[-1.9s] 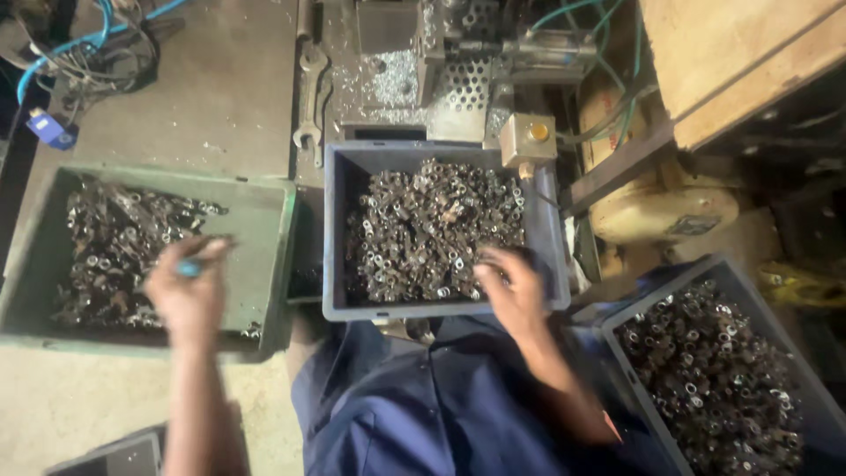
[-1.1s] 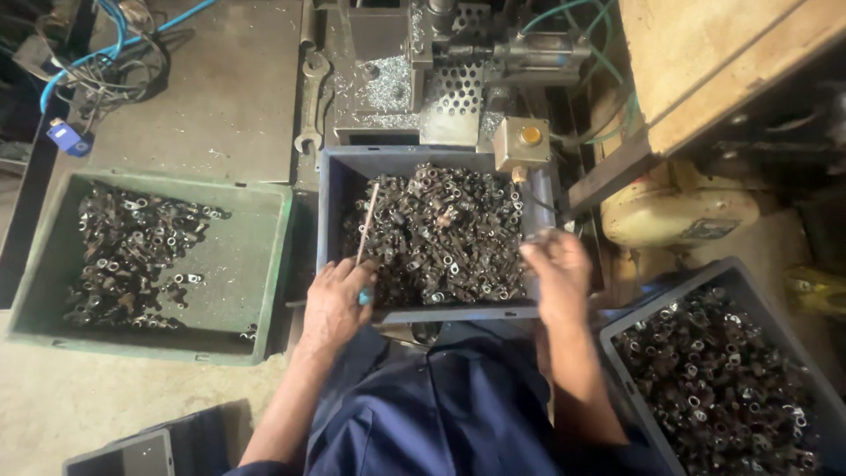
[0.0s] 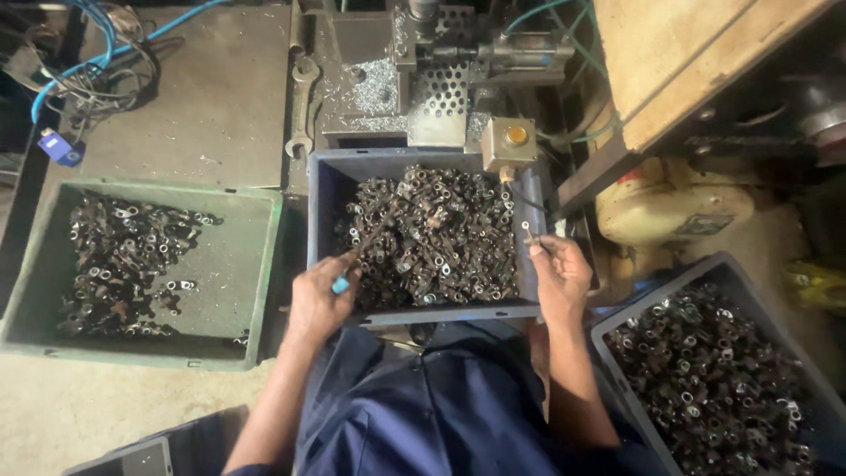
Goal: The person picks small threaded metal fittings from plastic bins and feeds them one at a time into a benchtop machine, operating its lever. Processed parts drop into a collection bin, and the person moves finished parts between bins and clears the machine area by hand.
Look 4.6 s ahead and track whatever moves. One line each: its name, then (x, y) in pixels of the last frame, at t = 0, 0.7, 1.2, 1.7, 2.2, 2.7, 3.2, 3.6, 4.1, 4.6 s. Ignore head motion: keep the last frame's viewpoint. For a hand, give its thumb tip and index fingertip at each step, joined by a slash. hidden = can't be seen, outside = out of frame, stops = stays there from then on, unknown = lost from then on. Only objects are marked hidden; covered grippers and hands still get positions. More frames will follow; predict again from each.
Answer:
thin metal tool with blue handle: (362, 247) (403, 81) (342, 205) (358, 268) (359, 262) (327, 228) (118, 240) (122, 257) (94, 250) (89, 252)
small metal fitting: (530, 235) (521, 254) (526, 236) (445, 77) (440, 62) hidden hidden hidden hidden hidden
left hand: (355, 270)/(357, 252) (381, 84)/(392, 74) (356, 207)/(357, 188) (352, 281)/(361, 256) (353, 283)/(361, 260) (326, 260)/(322, 247) (146, 263)/(139, 263) (162, 288)/(148, 284) (108, 284)/(116, 258) (118, 286)/(115, 292)
right hand: (534, 249)/(541, 238) (527, 268)/(532, 258) (533, 246)/(533, 233) (450, 77)/(452, 75) (438, 57)/(439, 52) (506, 149)/(522, 136) (514, 257)/(536, 232) (509, 257)/(523, 239) stops

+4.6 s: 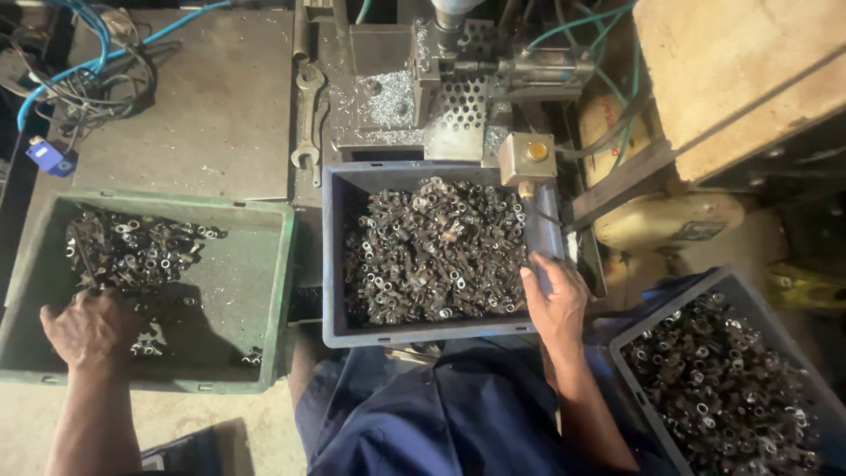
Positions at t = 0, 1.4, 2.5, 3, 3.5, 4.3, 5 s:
thin metal tool with blue handle: (87, 264) (381, 255) (430, 88) (358, 274) (371, 276) (372, 278) (409, 255)
small metal fitting: hidden (409, 297) (524, 265) (496, 205) (457, 74) hidden hidden
left hand: (118, 300)/(114, 306) (399, 296)/(391, 292) (405, 91)/(398, 89) (363, 278)/(363, 260) (369, 296)/(368, 273) (367, 292)/(365, 273) (415, 268)/(418, 253)
right hand: (526, 270)/(535, 254) (417, 308)/(409, 285) (527, 279)/(532, 266) (512, 219)/(505, 205) (463, 73)/(463, 69) (523, 172)/(541, 140) (533, 269)/(547, 245)

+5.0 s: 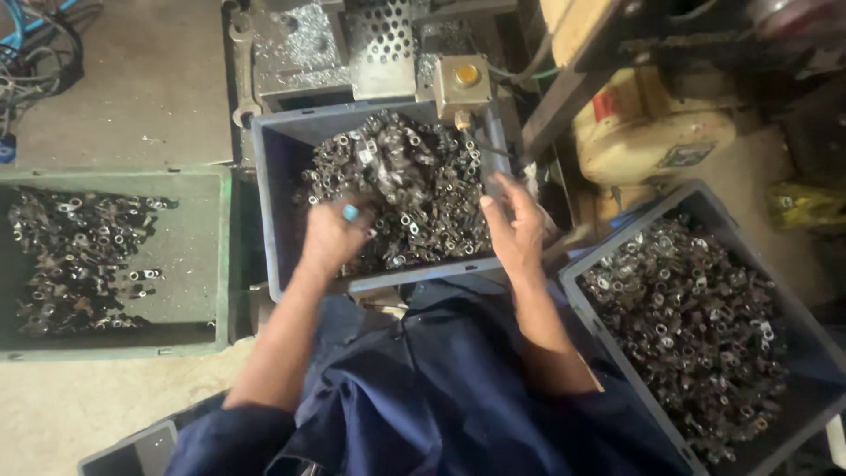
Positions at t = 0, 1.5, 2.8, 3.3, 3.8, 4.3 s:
thin metal tool with blue handle: (360, 201) (122, 186) (136, 214) (122, 223) (326, 195) (321, 171)
small metal fitting: hidden hidden hidden (181, 221) (371, 220) (469, 197)
left hand: (368, 213)/(370, 198) (142, 222)/(146, 217) (178, 238)/(178, 242) (194, 230)/(180, 229) (363, 241)/(353, 229) (336, 216)/(317, 166)
right hand: (487, 202)/(500, 176) (522, 183)/(526, 165) (504, 194)/(510, 174) (469, 205)/(476, 183) (384, 220)/(377, 208) (470, 201)/(473, 187)

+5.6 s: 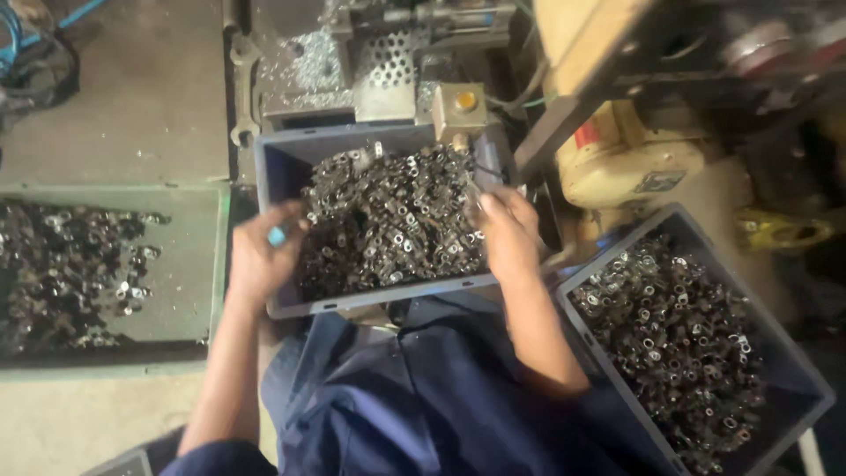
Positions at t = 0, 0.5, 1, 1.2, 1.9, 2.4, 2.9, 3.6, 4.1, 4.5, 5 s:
thin metal tool with blue handle: (293, 222) (314, 250) (313, 250) (310, 246) (85, 240) (97, 281) (114, 285) (369, 222) (303, 223) (306, 224) (296, 224)
small metal fitting: (475, 193) (383, 37) hidden hidden hidden hidden hidden hidden hidden hidden hidden
small metal fitting: hidden hidden hidden hidden hidden hidden hidden (369, 262) (484, 213) (496, 202) (493, 202)
left hand: (302, 223)/(299, 205) (314, 267)/(314, 245) (311, 272)/(314, 246) (311, 266)/(312, 244) (108, 270)/(113, 263) (135, 288)/(114, 301) (140, 287)/(123, 288) (361, 284)/(356, 251) (319, 261)/(312, 246) (308, 261)/(304, 236) (305, 230)/(299, 211)
right hand: (487, 197)/(482, 187) (390, 33)/(390, 32) (373, 27)/(376, 16) (376, 75)/(385, 44) (457, 152)/(481, 103) (478, 232)/(497, 205) (476, 231)/(488, 210) (375, 260)/(365, 251) (484, 221)/(487, 202) (498, 215)/(505, 203) (497, 217)/(503, 206)

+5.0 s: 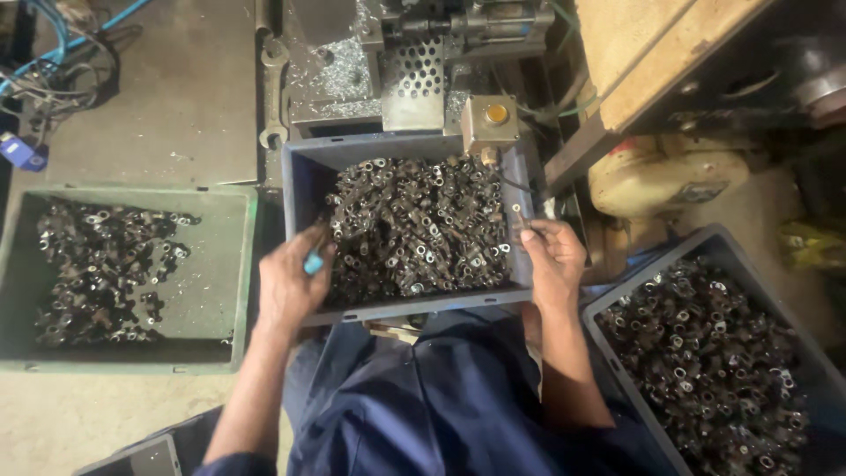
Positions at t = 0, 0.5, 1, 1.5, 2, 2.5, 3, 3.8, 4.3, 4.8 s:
thin metal tool with blue handle: (321, 238) (356, 59) (384, 53) (334, 230) (341, 249) (340, 248) (299, 219) (153, 255) (144, 253) (135, 251)
small metal fitting: (521, 218) (508, 228) (509, 231) (501, 206) (418, 43) hidden hidden hidden hidden hidden
left hand: (330, 244)/(325, 225) (327, 66)/(345, 49) (354, 59)/(351, 48) (334, 231)/(339, 214) (336, 270)/(343, 239) (336, 266)/(343, 238) (303, 245)/(299, 236) (172, 278)/(163, 284) (171, 273)/(162, 276) (183, 271)/(169, 269)
right hand: (525, 235)/(531, 223) (514, 245)/(520, 234) (515, 248)/(522, 236) (510, 212)/(510, 201) (426, 41)/(427, 38) (410, 61)/(419, 38) (483, 135)/(497, 101) (508, 248)/(530, 223) (507, 248)/(526, 225) (501, 249)/(524, 225)

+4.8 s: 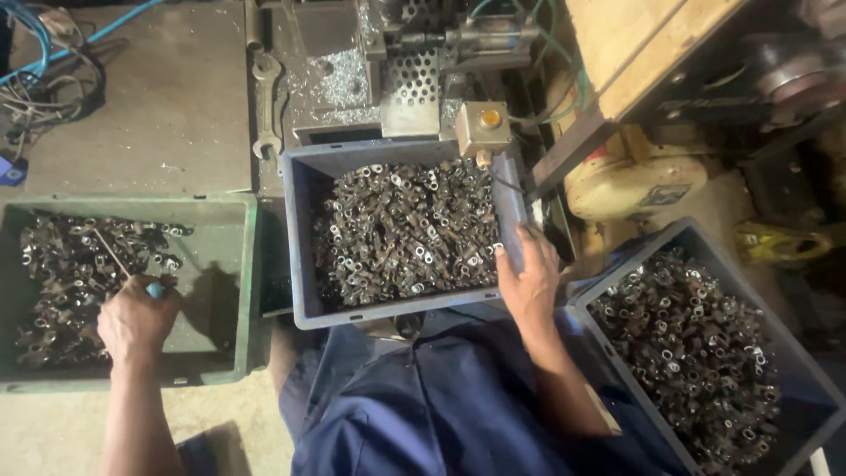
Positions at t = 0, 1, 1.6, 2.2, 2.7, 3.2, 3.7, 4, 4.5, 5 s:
thin metal tool with blue handle: (124, 264) (386, 242) (346, 247) (330, 200) (376, 69) (320, 223) (335, 248) (336, 249) (336, 247) (141, 275)
small metal fitting: hidden (395, 277) (494, 229) (513, 216) (499, 215) (484, 196) (410, 58) (410, 54) (407, 40) hidden
left hand: (175, 284)/(160, 282) (385, 313)/(385, 282) (349, 288)/(354, 268) (332, 203)/(334, 189) (346, 68)/(342, 65) (331, 224)/(330, 207) (335, 256)/(337, 236) (335, 258)/(337, 237) (335, 257)/(336, 235) (144, 287)/(153, 281)
right hand: (496, 247)/(517, 223) (398, 287)/(390, 272) (498, 230)/(499, 221) (519, 224)/(522, 216) (509, 227)/(510, 217) (497, 207)/(495, 195) (416, 60)/(415, 56) (415, 52)/(415, 50) (405, 39)/(405, 36) (481, 125)/(487, 109)

